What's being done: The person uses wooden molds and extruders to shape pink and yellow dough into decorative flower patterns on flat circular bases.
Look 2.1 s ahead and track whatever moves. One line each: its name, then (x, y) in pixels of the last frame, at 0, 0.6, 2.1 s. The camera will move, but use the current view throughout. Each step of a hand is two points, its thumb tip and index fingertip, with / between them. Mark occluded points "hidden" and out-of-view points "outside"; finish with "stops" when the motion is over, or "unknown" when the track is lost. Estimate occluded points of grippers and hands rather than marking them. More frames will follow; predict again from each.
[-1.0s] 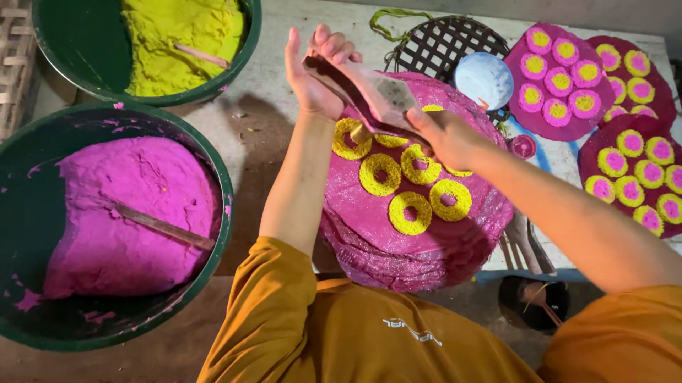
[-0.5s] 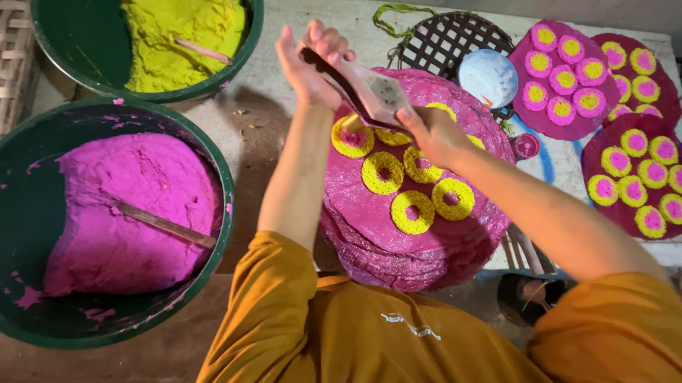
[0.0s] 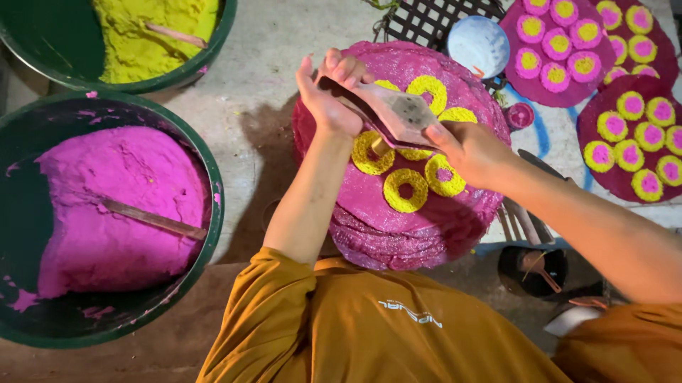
wooden dough press with brass nozzle: (386, 112) (401, 123) (484, 114)
left hand: (305, 55)/(331, 67) (324, 59)/(349, 76) (410, 202)/(398, 150)
right hand: (431, 128)/(432, 144) (445, 145)/(436, 157) (512, 171)/(487, 167)

